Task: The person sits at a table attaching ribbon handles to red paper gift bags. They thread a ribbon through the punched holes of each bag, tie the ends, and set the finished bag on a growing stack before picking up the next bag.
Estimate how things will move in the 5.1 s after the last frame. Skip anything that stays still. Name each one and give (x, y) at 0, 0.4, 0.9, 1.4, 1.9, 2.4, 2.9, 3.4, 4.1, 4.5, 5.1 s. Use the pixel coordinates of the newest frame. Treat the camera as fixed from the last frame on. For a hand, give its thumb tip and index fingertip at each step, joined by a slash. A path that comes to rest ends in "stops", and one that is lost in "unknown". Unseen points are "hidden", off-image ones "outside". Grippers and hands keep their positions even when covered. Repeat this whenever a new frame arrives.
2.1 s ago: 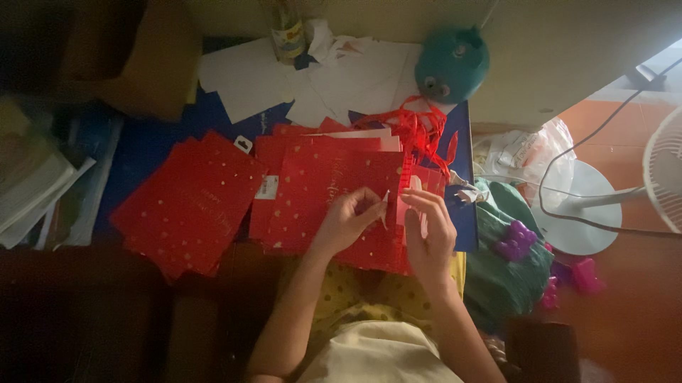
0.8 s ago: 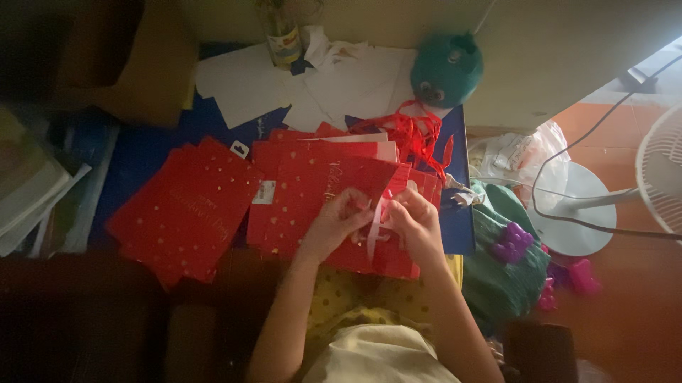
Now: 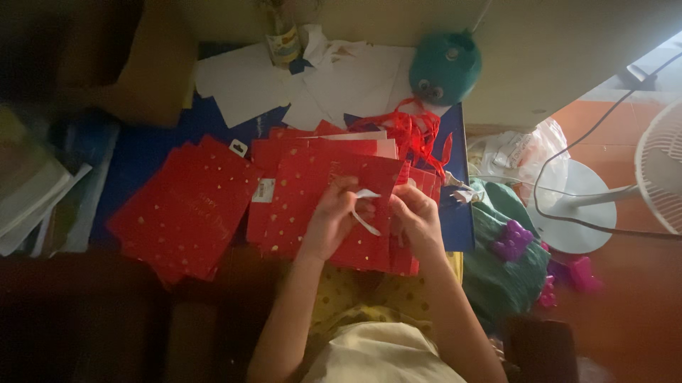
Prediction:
white ribbon: (359, 207) (358, 208) (359, 201) (349, 188) (338, 198) (341, 198) (364, 200) (362, 202) (365, 204) (364, 205) (322, 200)
left hand: (351, 193)/(358, 183) (363, 185)/(364, 188) (380, 194)/(374, 188) (379, 193)/(371, 188) (359, 185)/(363, 189) (363, 187)/(365, 189) (383, 200)/(380, 189) (377, 196)/(374, 193) (370, 202)/(368, 192) (375, 200)/(375, 193) (311, 174)/(287, 159)

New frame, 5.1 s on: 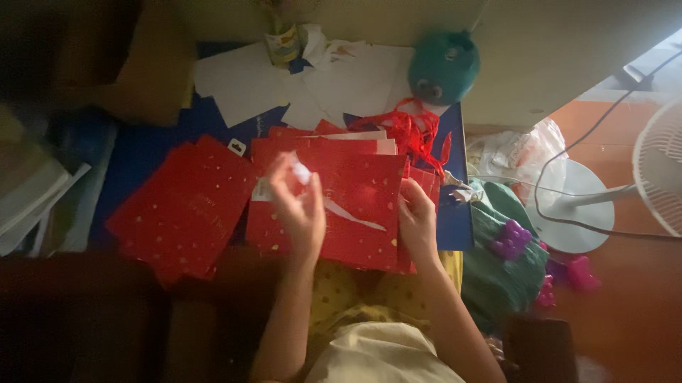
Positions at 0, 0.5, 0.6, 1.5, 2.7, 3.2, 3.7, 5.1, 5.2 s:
white ribbon: (322, 199) (328, 182) (338, 177) (339, 179) (328, 186) (401, 211) (412, 204) (422, 214) (419, 211)
left hand: (311, 173)/(287, 158) (412, 245)/(381, 216) (406, 239)/(380, 218) (379, 217)/(371, 212) (380, 220)/(372, 218) (381, 220)/(372, 216) (381, 221)/(373, 218) (390, 234)/(381, 227) (390, 236)/(383, 227)
right hand: (395, 193)/(390, 183) (403, 190)/(399, 176) (405, 194)/(397, 186) (405, 221)/(401, 214) (396, 226)/(397, 224) (389, 233)/(391, 225) (391, 234)/(392, 217) (418, 219)/(416, 214) (412, 223)/(408, 208)

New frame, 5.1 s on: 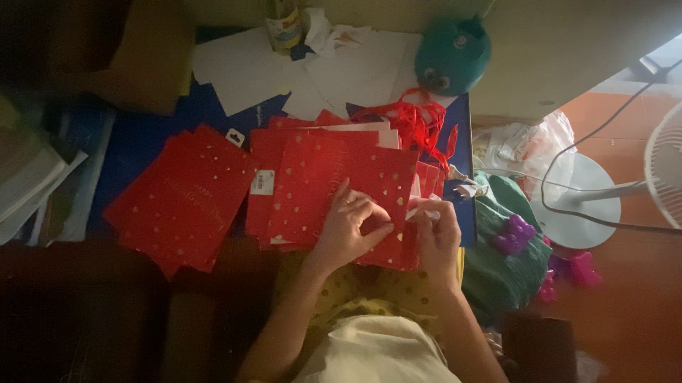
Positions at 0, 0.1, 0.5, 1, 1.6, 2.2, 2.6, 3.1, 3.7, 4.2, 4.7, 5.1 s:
red paper gift bag: (342, 200) (343, 200) (341, 199) (342, 199) (342, 200) (343, 199) (342, 198) (339, 197) (340, 197) (330, 195) (333, 200) (317, 211)
white ribbon: (424, 209) (422, 205) (417, 212) (421, 208) (421, 206) (420, 205) (419, 202) (446, 123) (413, 103) (433, 127) stops
left hand: (391, 228)/(383, 221) (391, 230)/(385, 221) (387, 227)/(383, 222) (386, 228)/(384, 222) (389, 231)/(381, 227) (387, 231)/(377, 227) (399, 238)/(380, 218) (390, 230)/(380, 218) (383, 227)/(378, 216) (357, 213)/(354, 202) (365, 228)/(366, 221) (375, 219)/(378, 202)
right hand: (420, 213)/(418, 208) (414, 218)/(411, 202) (403, 232)/(413, 200) (403, 232)/(406, 225) (405, 230)/(403, 221) (404, 228)/(400, 222) (406, 234)/(399, 218) (442, 132)/(450, 104) (405, 107)/(406, 93) (424, 180)/(417, 163) (402, 206)/(418, 177) (398, 221)/(390, 203)

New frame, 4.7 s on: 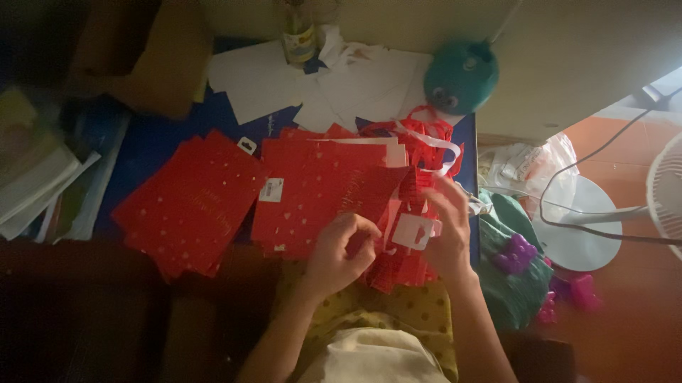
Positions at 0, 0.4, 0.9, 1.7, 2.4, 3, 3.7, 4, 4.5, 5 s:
red paper gift bag: (339, 212) (322, 221) (325, 218) (347, 216) (343, 216) stops
white ribbon: hidden hidden (412, 231) (404, 219) (387, 225) (385, 224) (375, 218) (374, 222) (385, 233) (377, 218)
left hand: (369, 240)/(371, 233) (380, 232)/(384, 215) (362, 284)/(367, 282) (389, 222)/(385, 204) (388, 223)/(379, 219) (381, 221)/(379, 221) (363, 219)/(359, 223) (361, 232)/(354, 232) (389, 211)/(387, 206) (373, 200)/(375, 196)
right hand: (406, 220)/(423, 193) (402, 236)/(394, 217) (411, 222)/(406, 210) (418, 231)/(413, 209) (391, 220)/(389, 202) (411, 213)/(404, 211) (406, 206)/(401, 207) (397, 211)/(393, 196) (402, 206)/(394, 205) (413, 208)/(406, 199)

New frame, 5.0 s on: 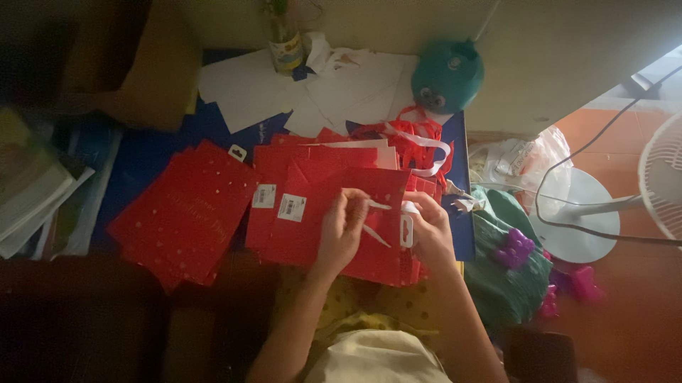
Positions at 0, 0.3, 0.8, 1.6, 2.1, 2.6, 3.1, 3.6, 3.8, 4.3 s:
white ribbon: (373, 219) (388, 217) (394, 224) (380, 221) (375, 219) (376, 225) (378, 213) (370, 214) (367, 217) (366, 223)
left hand: (367, 201)/(369, 198) (394, 216)/(386, 198) (402, 226)/(399, 203) (395, 226)/(384, 205) (371, 200)/(369, 200) (389, 212)/(384, 207) (393, 213)/(386, 201) (390, 210)/(385, 193) (384, 205)/(380, 202) (388, 209)/(383, 205)

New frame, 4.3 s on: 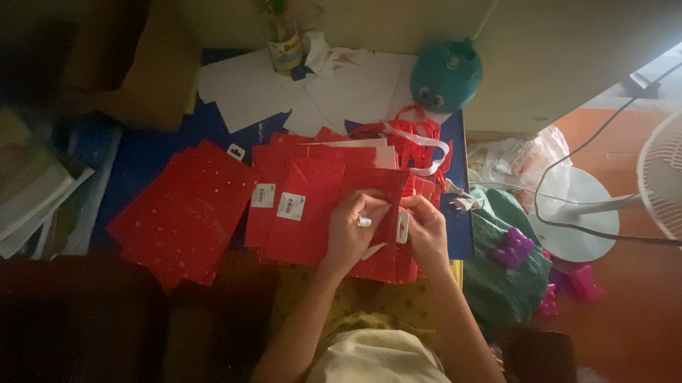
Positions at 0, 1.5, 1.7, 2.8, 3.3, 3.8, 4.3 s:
white ribbon: (365, 222) (340, 175) (336, 171) (336, 176) (337, 176) (323, 184) (322, 184)
left hand: (387, 208)/(382, 204) (394, 236)/(380, 228) (387, 218)/(376, 218) (390, 229)/(379, 223) (389, 229)/(375, 228) (385, 230)/(374, 228) (384, 226)/(372, 227)
right hand: (400, 209)/(396, 205) (403, 209)/(399, 193) (401, 214)/(396, 206) (390, 235)/(388, 229) (398, 227)/(398, 224) (417, 219)/(422, 217) (387, 239)/(385, 226)

